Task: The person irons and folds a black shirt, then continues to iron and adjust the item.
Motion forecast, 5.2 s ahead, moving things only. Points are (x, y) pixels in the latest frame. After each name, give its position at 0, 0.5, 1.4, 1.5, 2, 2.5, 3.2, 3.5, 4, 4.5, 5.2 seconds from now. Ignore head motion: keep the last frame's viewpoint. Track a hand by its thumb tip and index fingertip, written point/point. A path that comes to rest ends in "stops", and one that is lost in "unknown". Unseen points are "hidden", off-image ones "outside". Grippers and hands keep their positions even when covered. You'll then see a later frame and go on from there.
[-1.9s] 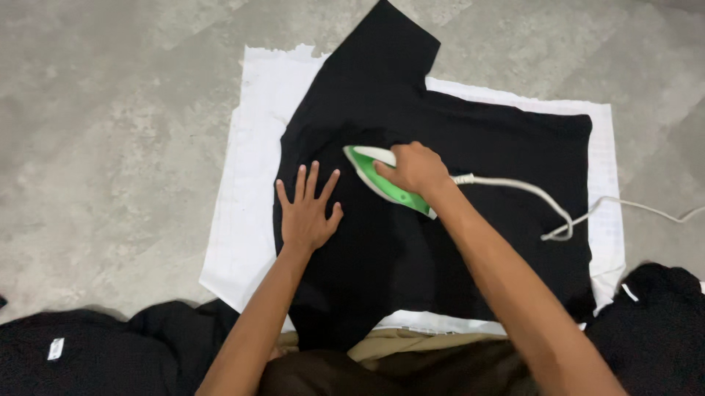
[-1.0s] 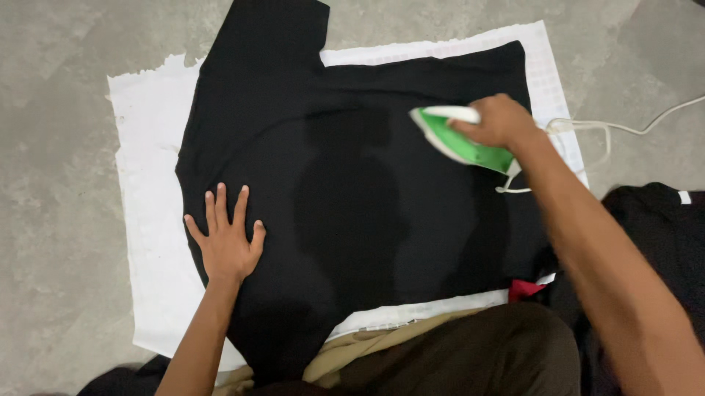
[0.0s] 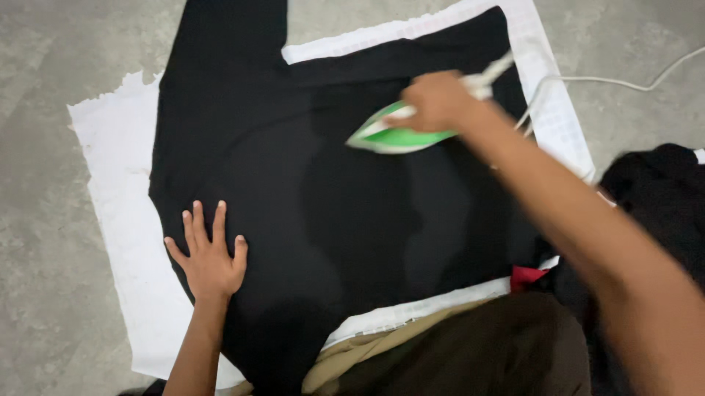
green and white iron: (414, 121) (485, 139) (258, 144) (252, 144) (278, 139) (439, 92) (372, 98) (436, 104) (378, 151) (390, 165) (460, 188)
right hand: (382, 121)/(423, 114) (460, 142)/(499, 142) (217, 143)/(251, 124) (207, 140)/(245, 125) (235, 143)/(264, 121) (404, 92)/(451, 84) (333, 99)/(371, 81) (404, 107)/(442, 93) (351, 168)/(377, 143) (365, 183)/(392, 161) (441, 206)/(471, 191)

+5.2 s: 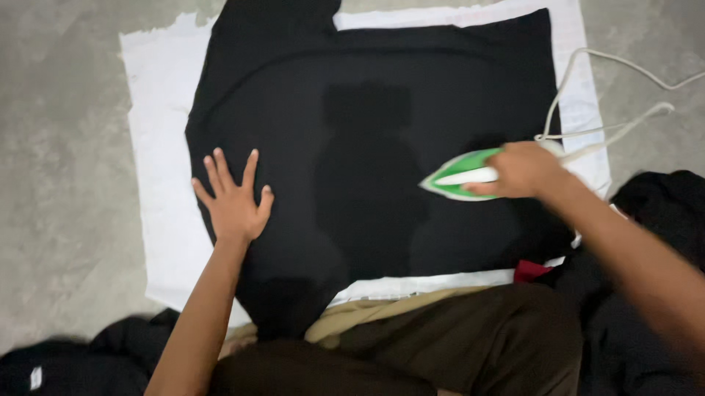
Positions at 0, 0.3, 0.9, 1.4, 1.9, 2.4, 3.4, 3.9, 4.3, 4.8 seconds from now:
green and white iron: (487, 174) (338, 196) (346, 215) (497, 203) (399, 194) (407, 192) (328, 218) (507, 215) (334, 215) (312, 121)
left hand: (268, 189)/(254, 153) (261, 186)/(254, 154) (246, 184)/(249, 158) (244, 186)/(246, 158) (242, 187)/(243, 157) (243, 187)/(242, 156) (236, 186)/(236, 154) (239, 187)/(234, 157) (237, 187)/(234, 152) (247, 187)/(240, 154)
right hand: (467, 187)/(496, 179) (305, 215)/(334, 194) (319, 239)/(344, 219) (473, 215)/(501, 206) (371, 208)/(395, 192) (384, 215)/(413, 197) (289, 243)/(312, 230) (492, 234)/(521, 221) (302, 235)/(332, 222) (271, 108)/(308, 100)

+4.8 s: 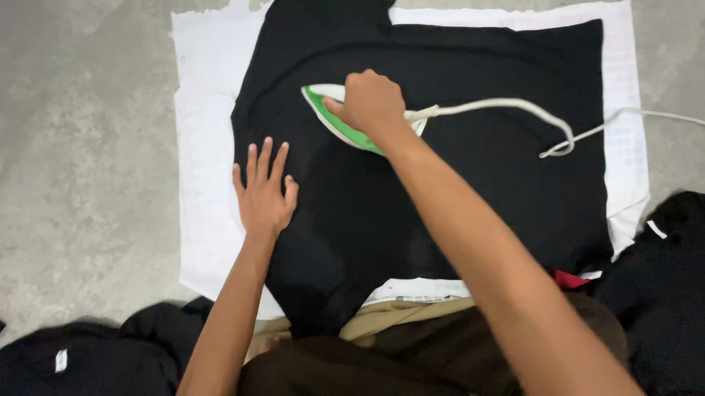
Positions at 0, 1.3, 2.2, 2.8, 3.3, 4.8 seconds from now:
green and white iron: (361, 117) (466, 159) (288, 125) (284, 132) (285, 156) (344, 161)
left hand: (290, 179)/(285, 145) (289, 182)/(285, 148) (276, 201)/(262, 169) (272, 199)/(261, 175) (265, 217)/(256, 195) (266, 221)/(246, 189)
right hand: (323, 101)/(357, 96) (432, 168)/(455, 158) (246, 108)/(283, 96) (251, 127)/(284, 109) (251, 153)/(282, 135) (317, 164)/(341, 146)

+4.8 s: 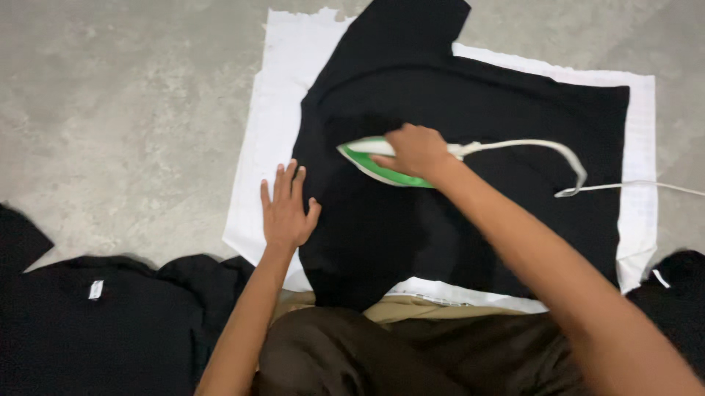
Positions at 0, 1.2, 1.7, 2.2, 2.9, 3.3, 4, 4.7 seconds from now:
green and white iron: (397, 161) (493, 222) (449, 195) (505, 169) (529, 148) (485, 137) (554, 151) (677, 245)
left hand: (314, 201)/(302, 169) (311, 182)/(310, 164) (322, 177)/(322, 153) (334, 178)/(335, 150) stops
right hand: (373, 158)/(395, 148) (477, 233)/(503, 228) (430, 200)/(456, 191) (487, 160)/(517, 163) (513, 132)/(540, 139) (466, 128)/(497, 127) (541, 131)/(570, 145) (703, 216)/outside

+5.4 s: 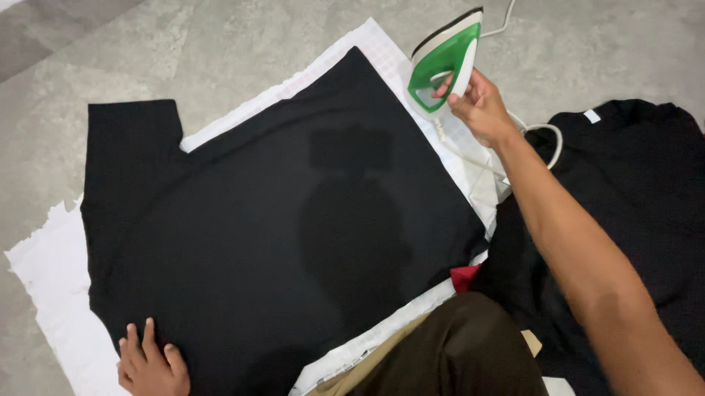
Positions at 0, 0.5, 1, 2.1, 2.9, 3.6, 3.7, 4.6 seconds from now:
black T-shirt: (275, 240) (275, 240) (275, 240) (280, 238) (258, 241) (311, 341) (311, 329) (248, 261)
left hand: (168, 343)/(147, 322) (169, 347)/(147, 324) (174, 347)/(153, 321) outside/(249, 386) outside outside (210, 389)/(215, 384) (115, 318)/(74, 311)
right hand: (446, 97)/(444, 84) (445, 93)/(444, 80) (446, 117)/(468, 99) (388, 286)/(390, 275) (420, 242)/(382, 232) (366, 252)/(383, 262) (356, 240)/(372, 251) (338, 172)/(343, 137)

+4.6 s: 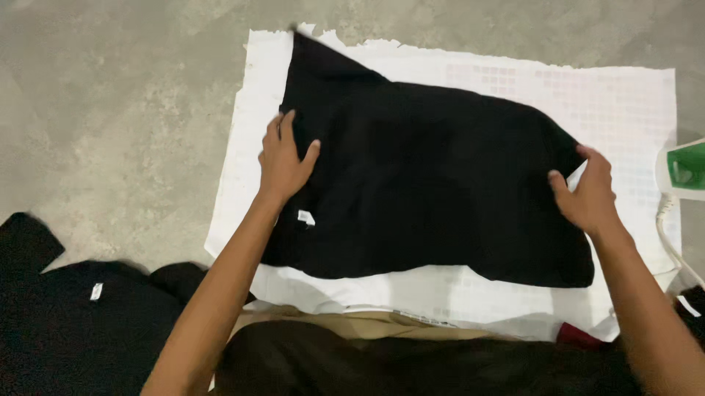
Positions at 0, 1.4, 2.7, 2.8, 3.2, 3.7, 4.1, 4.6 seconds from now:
black T-shirt: (424, 181) (420, 255) (426, 247) (428, 246) (437, 245) (421, 234) stops
left hand: (317, 141)/(292, 112) (320, 160)/(322, 122) (293, 131)/(285, 124) (309, 115)/(288, 102) (320, 76)/(314, 72) (354, 168)/(344, 135) (369, 177)/(360, 145) (380, 198)/(367, 162)
right hand: (554, 173)/(582, 149) (558, 202)/(588, 171) (586, 201)/(614, 190) (585, 180)/(607, 172) (596, 144)/(601, 144) (544, 222)/(570, 188) (543, 246)/(568, 216) (575, 246)/(590, 216)

